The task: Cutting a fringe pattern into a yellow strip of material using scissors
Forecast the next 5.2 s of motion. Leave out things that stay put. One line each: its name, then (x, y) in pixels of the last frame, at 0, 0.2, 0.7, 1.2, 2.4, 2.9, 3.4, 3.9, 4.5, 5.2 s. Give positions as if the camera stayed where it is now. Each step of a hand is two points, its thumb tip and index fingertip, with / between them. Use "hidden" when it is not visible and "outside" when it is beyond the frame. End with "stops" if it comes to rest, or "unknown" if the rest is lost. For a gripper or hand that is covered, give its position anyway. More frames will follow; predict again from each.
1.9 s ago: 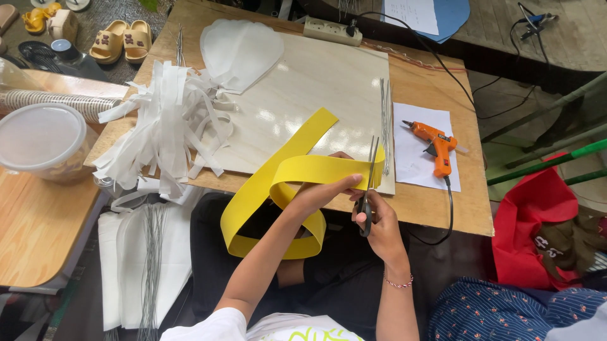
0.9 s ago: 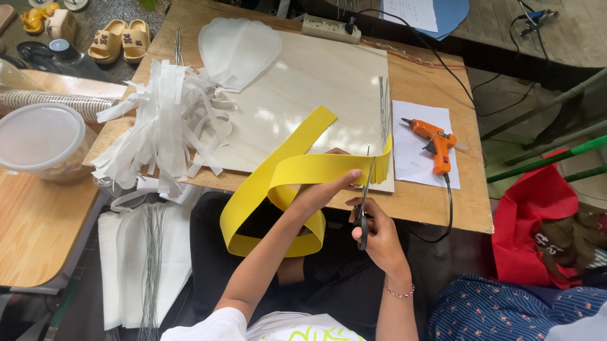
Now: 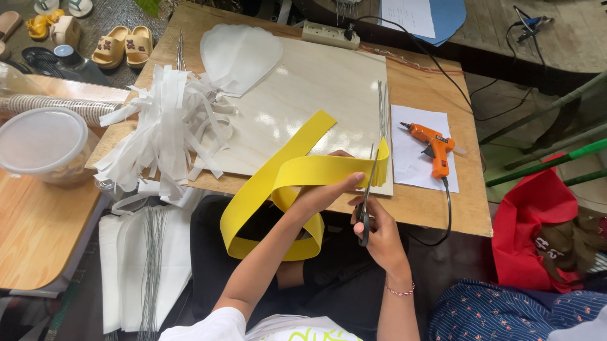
left hand: (363, 173)/(354, 162) (364, 173)/(356, 162) (363, 179)/(358, 167) (365, 184)/(361, 173) (364, 171)/(357, 161) (365, 176)/(357, 166) (364, 182)/(359, 172) (368, 181)/(362, 172) (366, 171)/(359, 161) (369, 170)/(361, 158)
right hand: (353, 223)/(350, 204) (355, 222)/(352, 205) (357, 218)/(351, 200) (359, 217)/(353, 199) (353, 225)/(351, 206) (355, 223)/(353, 208) (356, 220)/(353, 203) (359, 211)/(353, 197) (355, 225)/(349, 203) (354, 221)/(351, 201)

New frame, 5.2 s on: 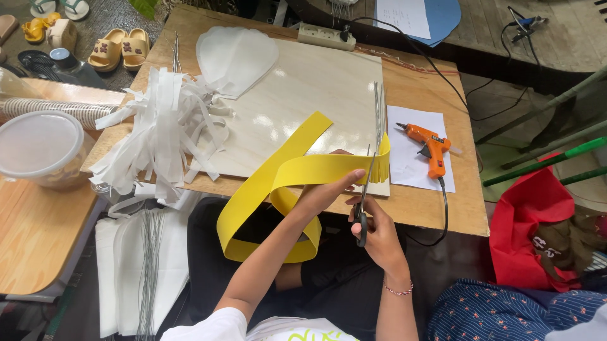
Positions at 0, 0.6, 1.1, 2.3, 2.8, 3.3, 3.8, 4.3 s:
left hand: (364, 171)/(357, 160) (363, 172)/(355, 160) (363, 174)/(355, 161) (369, 185)/(364, 177) (362, 181)/(358, 171) (361, 175)/(356, 161) stops

